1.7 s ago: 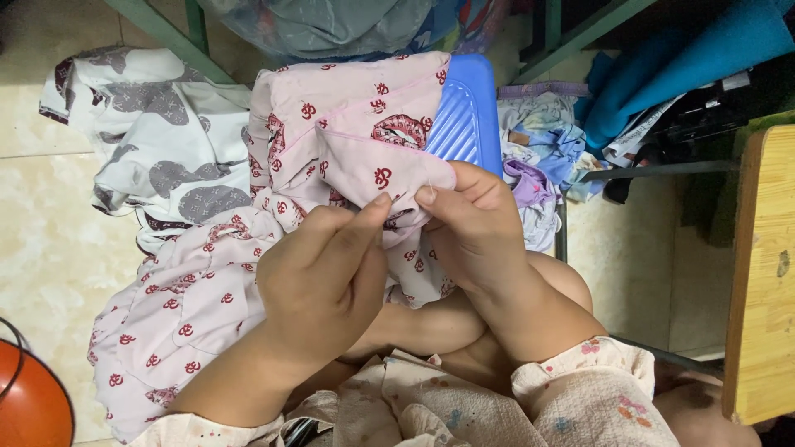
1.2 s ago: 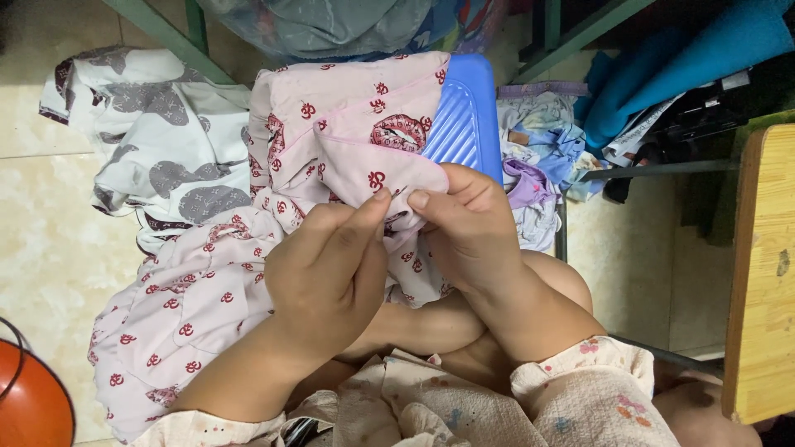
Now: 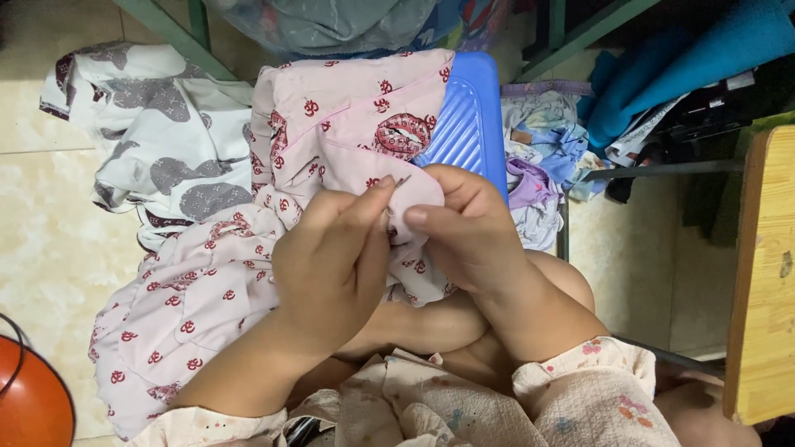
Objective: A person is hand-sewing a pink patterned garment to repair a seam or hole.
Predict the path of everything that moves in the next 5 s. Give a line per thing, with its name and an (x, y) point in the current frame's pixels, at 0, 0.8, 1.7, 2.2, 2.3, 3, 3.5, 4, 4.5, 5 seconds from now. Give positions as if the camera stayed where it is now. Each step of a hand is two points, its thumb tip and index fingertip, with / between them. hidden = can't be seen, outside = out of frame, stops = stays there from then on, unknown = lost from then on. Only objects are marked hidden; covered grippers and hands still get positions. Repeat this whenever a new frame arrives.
seam ripper with cream handle: (394, 186) (389, 211) (390, 207) (391, 201) (388, 201) (388, 212) (387, 209) (368, 202) (377, 217) (359, 217)
left hand: (377, 219)/(388, 184) (368, 242)/(382, 205) (368, 234)/(383, 203) (371, 234)/(385, 198) (367, 233)/(379, 197) (367, 241)/(381, 205) (364, 239)/(380, 203) (355, 222)/(364, 193) (356, 238)/(365, 206) (340, 248)/(353, 209)
right hand: (417, 213)/(402, 194) (440, 196)/(421, 188) (439, 194)/(421, 181) (424, 208)/(408, 192) (418, 210)/(405, 195) (429, 201)/(415, 199) (429, 200)/(412, 192) (421, 206)/(402, 192) (407, 226)/(394, 209) (416, 213)/(394, 201)

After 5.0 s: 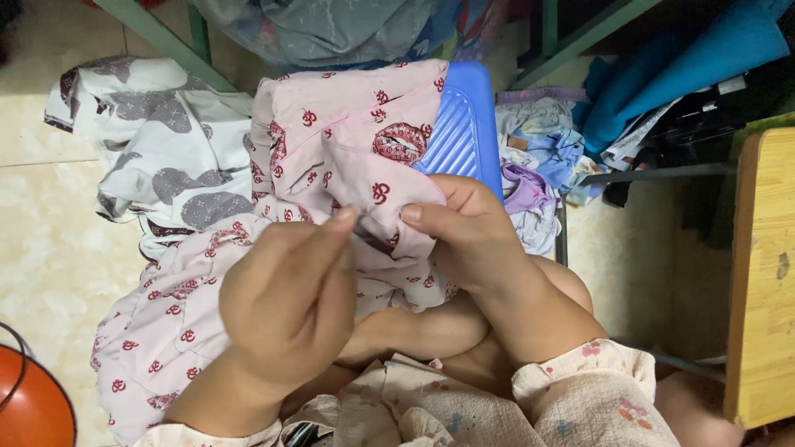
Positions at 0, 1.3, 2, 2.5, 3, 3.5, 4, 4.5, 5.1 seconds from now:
seam ripper with cream handle: (356, 220) (384, 206) (384, 207) (374, 216) (363, 225) (353, 234) (343, 245) (272, 207) (304, 214)
left hand: (337, 251)/(350, 212) (363, 239)/(376, 203) (361, 236)/(378, 203) (372, 228)/(382, 203) (371, 225)/(381, 197) (387, 233)/(371, 195) (365, 246)/(371, 228) (323, 209)/(327, 198) (352, 207)/(341, 198)
right hand: (414, 215)/(392, 203) (423, 213)/(405, 201) (424, 209)/(405, 197) (416, 216)/(403, 209) (408, 220)/(395, 220) (419, 215)/(402, 210) (411, 219)/(396, 218) (426, 201)/(407, 190) (393, 238)/(384, 228)

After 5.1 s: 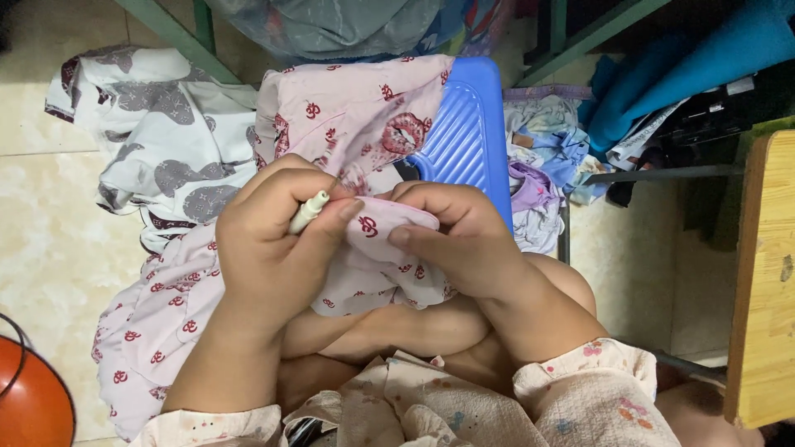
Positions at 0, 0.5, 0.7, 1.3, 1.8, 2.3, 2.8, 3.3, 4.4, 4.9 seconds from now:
pink patterned garment: (356, 186) (356, 181) (350, 176) stops
seam ripper with cream handle: (309, 211) (321, 210) (381, 224) (393, 214) (392, 209) (394, 210) (394, 204) (401, 189) (393, 196) (395, 198)
left hand: (358, 205)/(347, 196) (361, 202)/(340, 158) (371, 241)/(377, 194) (365, 246)/(384, 203) (362, 241)/(385, 196) (363, 245)/(385, 204) (369, 234)/(385, 197) (379, 221)/(394, 182) (371, 228)/(385, 189) (372, 225)/(387, 190)
right hand: (397, 237)/(389, 226) (416, 221)/(399, 210) (437, 212)/(421, 209) (436, 206)/(414, 197) (435, 207)/(415, 201) (437, 205)/(415, 198) (430, 208)/(406, 198) (422, 204)/(408, 189) (428, 195)/(415, 181) (429, 194)/(416, 180)

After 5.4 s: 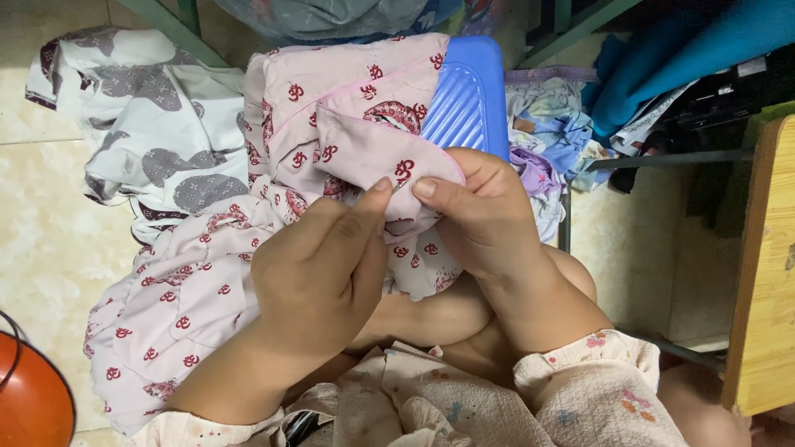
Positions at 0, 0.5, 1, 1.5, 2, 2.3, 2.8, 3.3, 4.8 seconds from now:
seam ripper with cream handle: (393, 189) (383, 190) (382, 192) (388, 191) (374, 199) (387, 201) (386, 201) (386, 197) (390, 193)
left hand: (372, 219)/(385, 184) (366, 218)/(377, 181) (370, 217)/(377, 182) (373, 219)/(384, 185) (346, 227)/(361, 191) (358, 236)/(376, 195) (361, 230)/(375, 192) (361, 229)/(374, 190) (372, 219)/(384, 185)
right hand: (426, 190)/(415, 175) (427, 193)/(411, 189) (429, 198)/(413, 191) (409, 206)/(400, 180) (417, 202)/(405, 176) (424, 202)/(408, 185) stops

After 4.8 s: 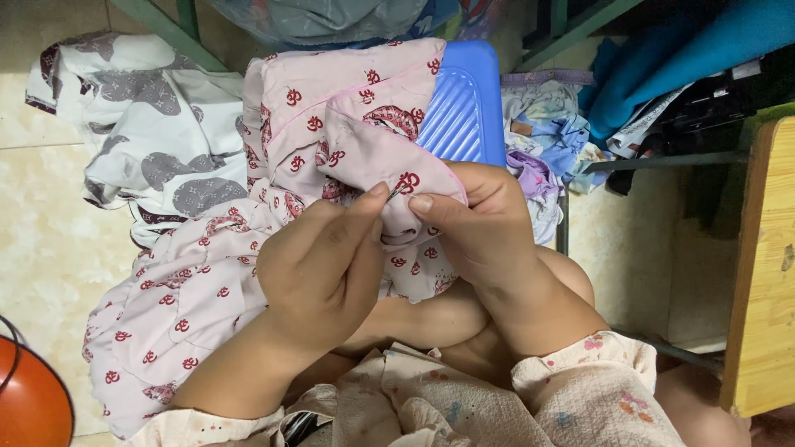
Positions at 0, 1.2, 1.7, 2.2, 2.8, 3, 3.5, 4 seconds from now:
pink patterned garment: (344, 165) (342, 168) (361, 182) (352, 205) (363, 207) (355, 194) (346, 169) (346, 166)
seam ripper with cream handle: (389, 195) (359, 223) (326, 194) (292, 200) (311, 197) (292, 190) (394, 215) (393, 209)
left hand: (371, 221)/(382, 187) (369, 224)/(376, 203) (360, 204)/(366, 150) (336, 199)/(327, 191) (347, 191)/(340, 178) (333, 173)/(316, 144) (369, 237)/(381, 200) (366, 232)/(379, 196)
right hand: (422, 206)/(408, 189) (405, 215)/(388, 216) (420, 213)/(396, 192) (399, 228)/(401, 227) (403, 218)/(392, 213) (416, 216)/(397, 204) (436, 208)/(417, 197) (436, 209)/(419, 191)

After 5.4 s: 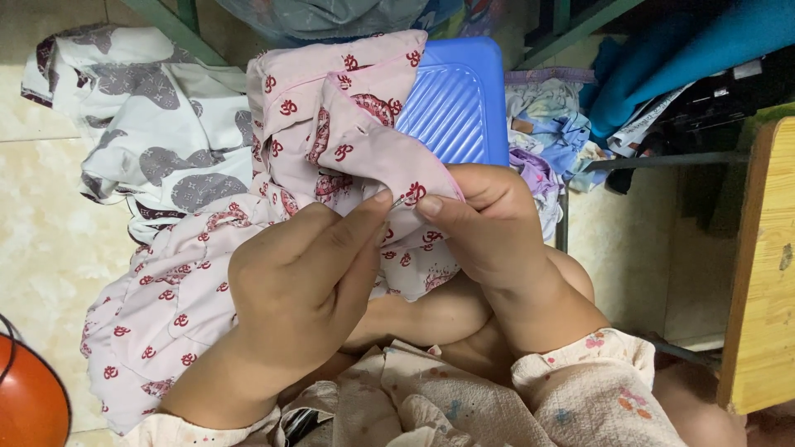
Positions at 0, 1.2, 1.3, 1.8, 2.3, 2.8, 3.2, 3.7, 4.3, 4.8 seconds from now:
seam ripper with cream handle: (395, 204) (379, 199) (376, 202) (385, 205) stops

